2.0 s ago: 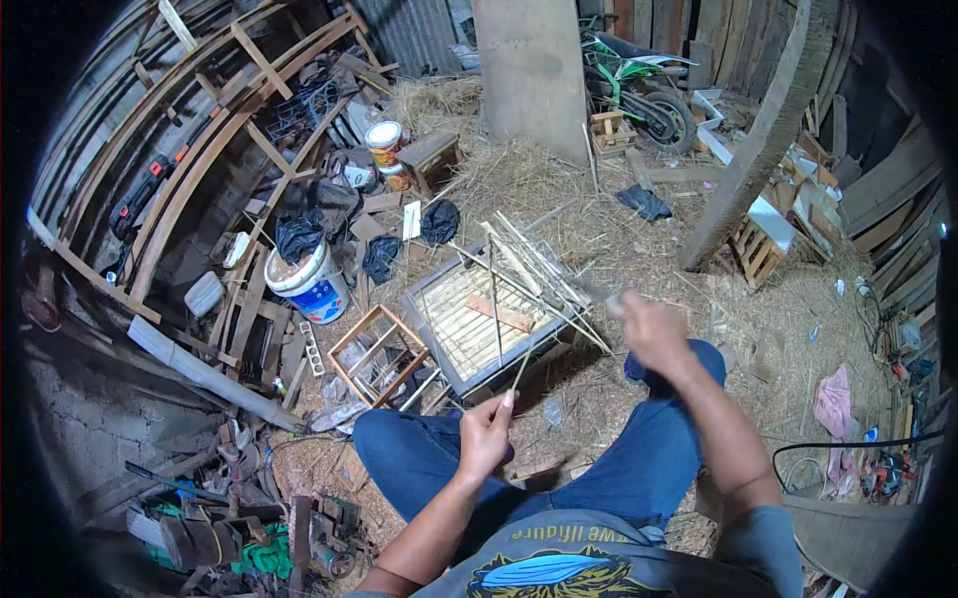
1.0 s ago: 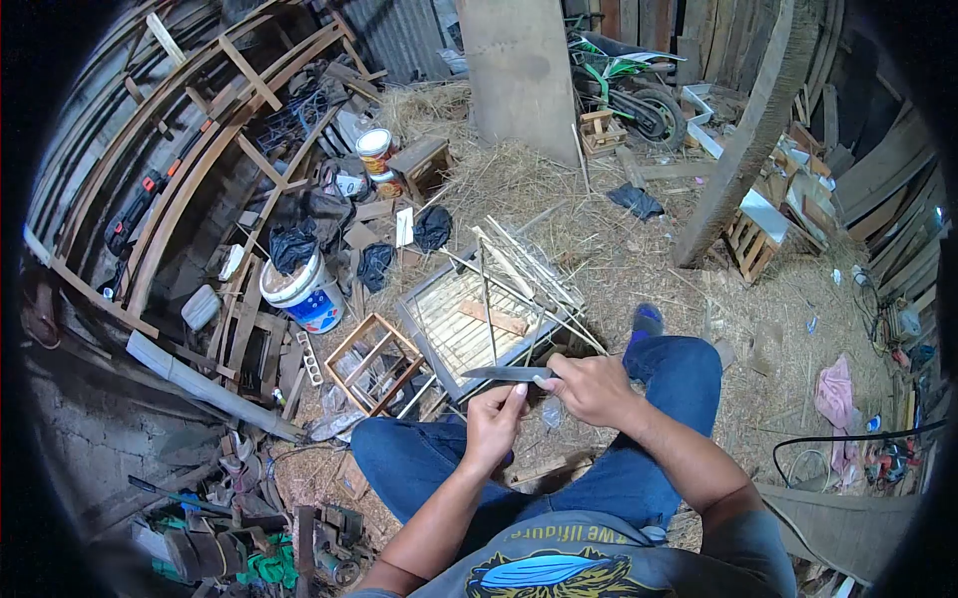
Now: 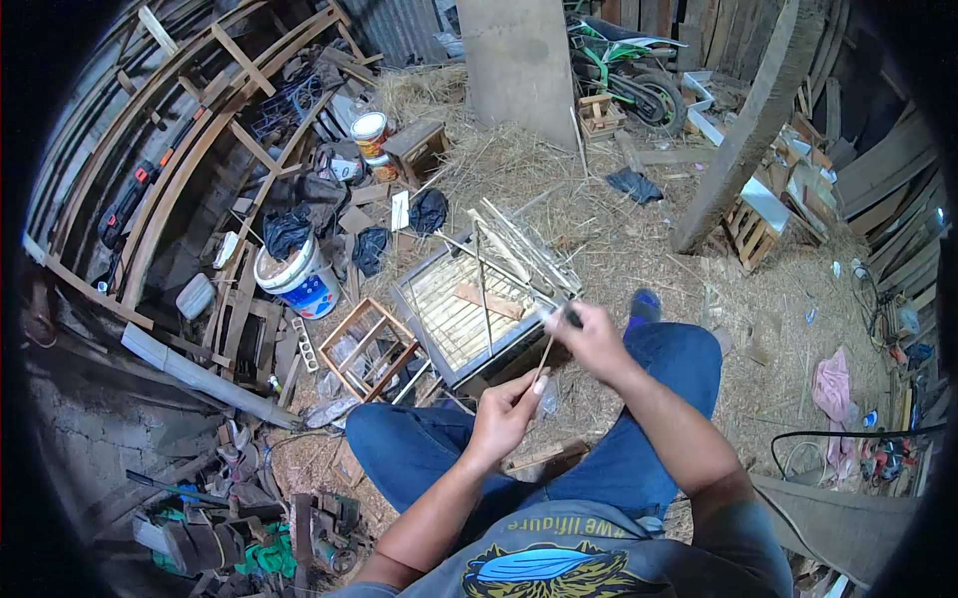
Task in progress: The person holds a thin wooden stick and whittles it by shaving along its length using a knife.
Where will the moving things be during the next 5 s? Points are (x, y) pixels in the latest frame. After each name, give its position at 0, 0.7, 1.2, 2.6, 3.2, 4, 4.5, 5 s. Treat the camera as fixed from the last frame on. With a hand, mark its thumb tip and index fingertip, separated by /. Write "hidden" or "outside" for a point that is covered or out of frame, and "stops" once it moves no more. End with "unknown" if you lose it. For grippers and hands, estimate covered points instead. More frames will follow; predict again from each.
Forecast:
knife: (548, 306) (515, 365) (614, 265) (550, 343) (595, 284) (556, 313) (518, 351) (542, 356)
thin wooden stick: (536, 381) (540, 299) (519, 348) (519, 338) (534, 348) (529, 339) (526, 310) (535, 331)
left hand: (542, 381)/(545, 369) (519, 372)/(520, 396) (506, 389)/(519, 387) (510, 379)/(523, 383) (513, 401)/(527, 409) (513, 391)/(529, 397) (514, 380)/(525, 372) (521, 387)/(531, 399)
right hand: (545, 318)/(549, 320) (538, 372)/(562, 370) (623, 280)/(637, 291) (568, 350)/(587, 353) (611, 300)/(623, 309) (561, 325)/(571, 326) (533, 356)/(548, 354) (563, 358)/(582, 353)

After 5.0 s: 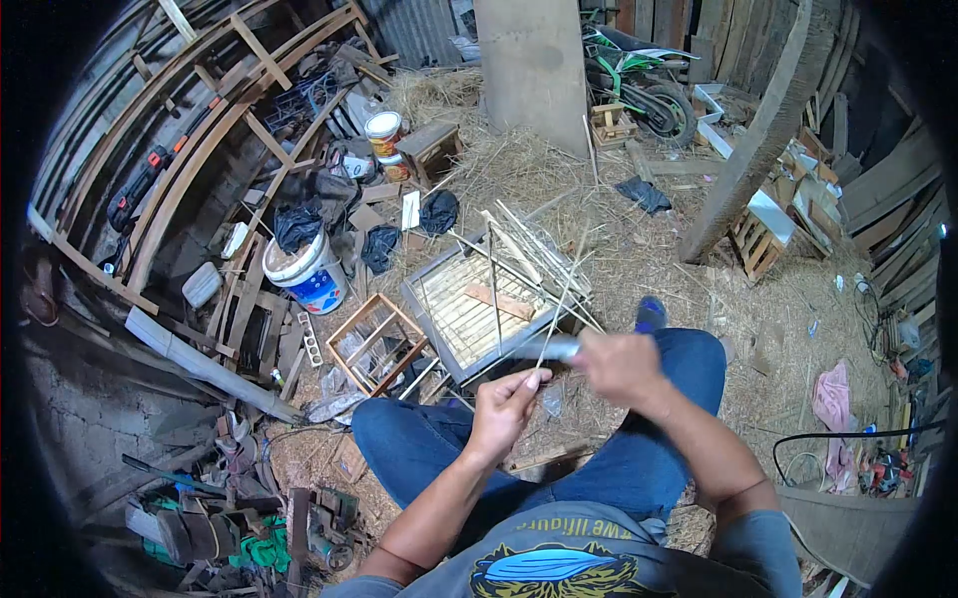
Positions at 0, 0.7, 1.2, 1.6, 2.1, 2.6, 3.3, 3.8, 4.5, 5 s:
knife: (557, 351) (525, 380) (541, 363) (543, 364) (533, 381) (543, 369) (529, 390) (530, 383) (579, 327) (519, 403)
thin wooden stick: (552, 326) (552, 320) (554, 323) (538, 324) (550, 327) (540, 341) (544, 336) (547, 337) (548, 353) (543, 350)
left hand: (537, 381)/(545, 393) (532, 388)/(532, 410) (536, 371)/(537, 384) (524, 382)/(533, 377) (533, 389)/(545, 375) (526, 403)/(538, 387) (529, 398)/(541, 384) (529, 405)/(541, 385) (523, 414)/(533, 395) (529, 407)/(539, 398)
right hand: (578, 354)/(596, 349) (550, 387)/(569, 381) (565, 366)/(583, 359) (563, 368)/(582, 371) (558, 387)/(574, 380) (566, 372)/(584, 372) (553, 396)/(571, 391) (551, 388)/(572, 384) (597, 335)/(610, 341) (542, 407)/(562, 397)

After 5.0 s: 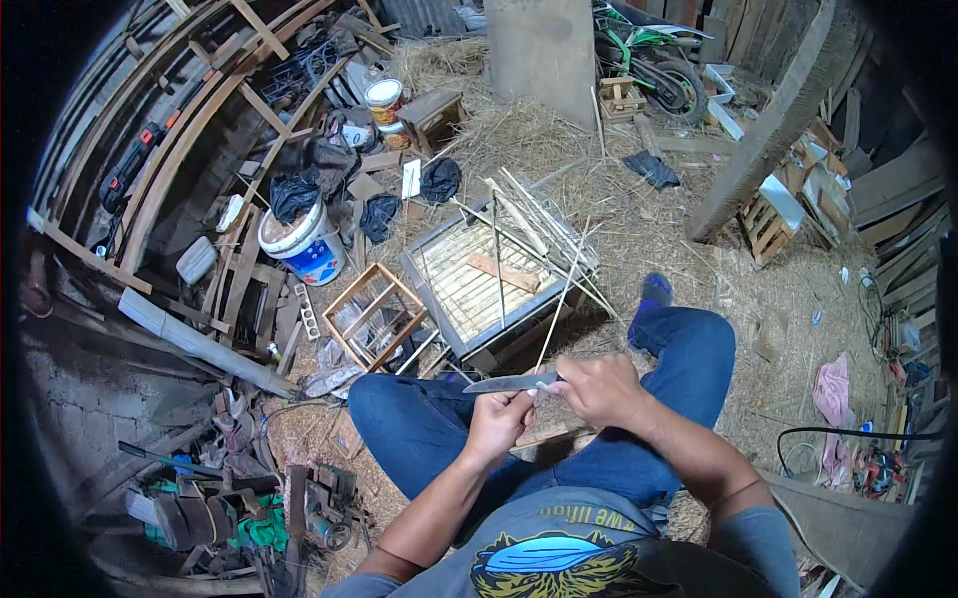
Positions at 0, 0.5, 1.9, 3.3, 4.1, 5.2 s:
knife: (525, 383) (552, 339) (542, 322) (610, 279) (545, 329) (599, 274)
thin wooden stick: (552, 326) (539, 321) (521, 409) (507, 404) (509, 412) (537, 392)
left hand: (536, 387)/(546, 377) (533, 385)/(542, 370) (545, 331)/(559, 323) (533, 353)/(540, 340) (536, 349)/(543, 349) (557, 377)/(568, 366)
right hand: (550, 387)/(571, 377) (570, 347)/(590, 345) (570, 328)/(584, 328) (622, 290)/(636, 300) (565, 338)/(589, 339) (614, 283)/(627, 296)

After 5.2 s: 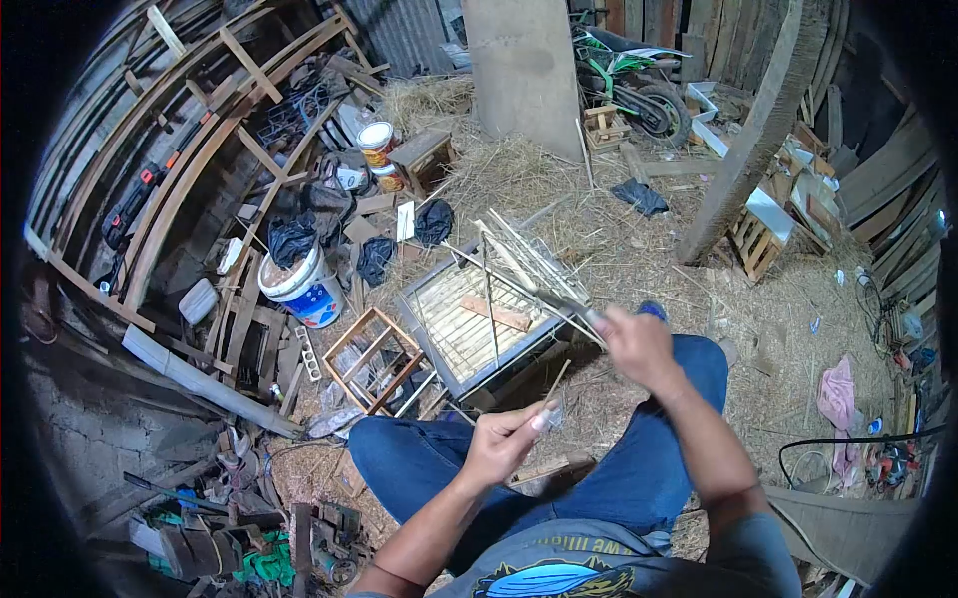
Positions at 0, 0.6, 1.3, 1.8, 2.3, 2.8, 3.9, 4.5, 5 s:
knife: (581, 312) (528, 365) (524, 364) (581, 316) (550, 345) (515, 377) (547, 349) (570, 324) (544, 315)
thin wooden stick: (524, 431) (501, 447) (507, 421) (499, 443) (506, 417) (505, 415) (508, 410) (506, 412) (524, 389)
left hand: (542, 415)/(553, 404) (525, 376)/(531, 395) (533, 377)/(540, 385) (529, 382)/(544, 384) (524, 376)/(537, 373) (520, 386)/(532, 379) (519, 393)/(521, 381) (518, 400)/(527, 394) (524, 393)/(534, 388)
right hand: (596, 321)/(610, 332) (553, 376)/(561, 363) (549, 375)/(567, 366) (596, 325)/(614, 329) (568, 351)/(583, 350) (535, 386)/(550, 377) (564, 357)/(577, 362) (586, 331)/(597, 338) (537, 322)/(543, 332)

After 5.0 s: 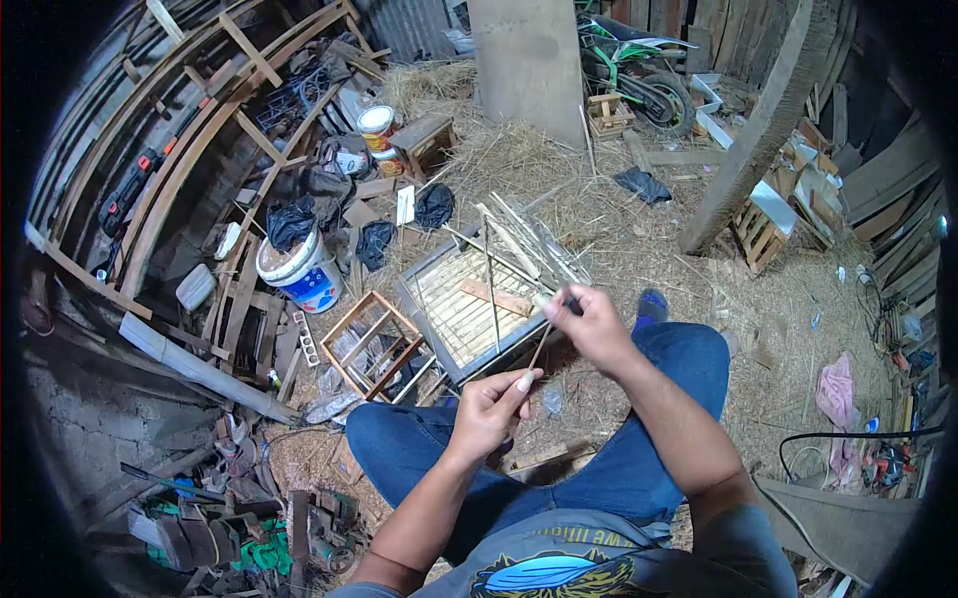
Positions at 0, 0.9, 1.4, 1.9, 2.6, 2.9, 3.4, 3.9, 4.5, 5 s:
knife: (549, 298) (518, 364) (524, 362) (536, 332) (540, 333) (531, 342) (541, 317) (532, 328) (514, 344) (542, 305)
thin wooden stick: (528, 374) (546, 306) (534, 314) (519, 332) (530, 337) (532, 337) (530, 334) (528, 334) (530, 330) (534, 340)
right hand: (543, 304)/(548, 315) (541, 366)/(562, 360) (544, 363)/(562, 359) (553, 338)/(572, 333) (557, 339)/(579, 339) (554, 345)/(575, 347) (559, 328)/(575, 331) (549, 339)/(569, 338) (538, 342)/(553, 339) (551, 314)/(568, 320)

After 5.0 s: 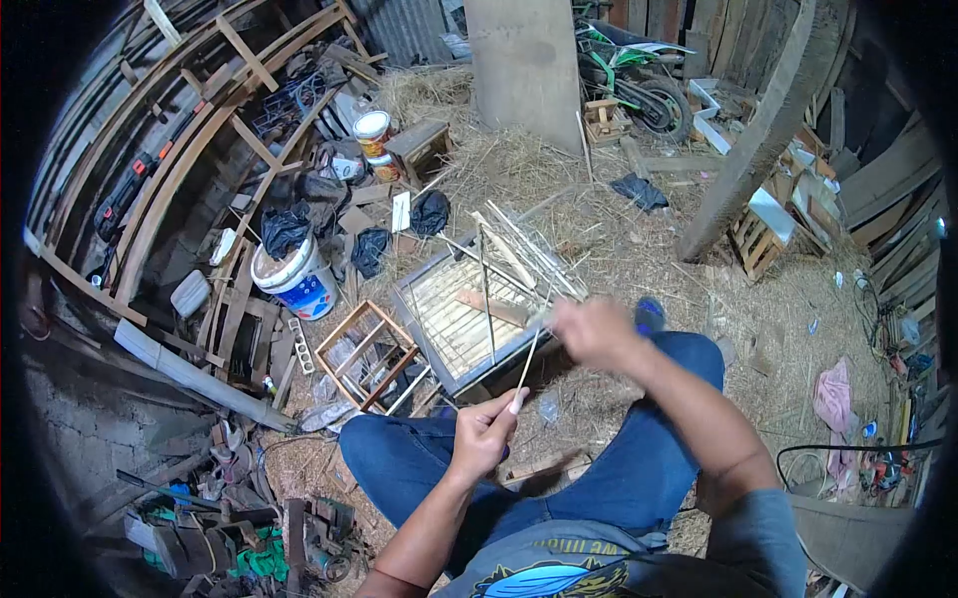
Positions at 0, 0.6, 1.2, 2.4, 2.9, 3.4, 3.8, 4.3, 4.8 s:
knife: (537, 320) (540, 366) (564, 349) (526, 398) (559, 361) (556, 361) (558, 360) (533, 416) (529, 408)
thin wooden stick: (530, 356) (522, 399) (523, 408) (531, 413) (533, 415) (534, 416) (532, 421) stops
left hand: (519, 402)/(525, 389) (528, 410)/(531, 386) (528, 414)/(535, 396) (534, 409)/(537, 426) (535, 419)/(547, 413) (535, 420)/(543, 399) (529, 418)/(546, 415) (529, 419)/(537, 431) (521, 430)/(528, 436)
right hand: (547, 330)/(564, 335) (552, 367)/(566, 364) (585, 351)/(601, 356) (551, 400)/(565, 397) (576, 366)/(585, 368) (568, 364)/(583, 371) (566, 365)/(573, 375) (557, 415)/(569, 411) (551, 410)/(565, 408)

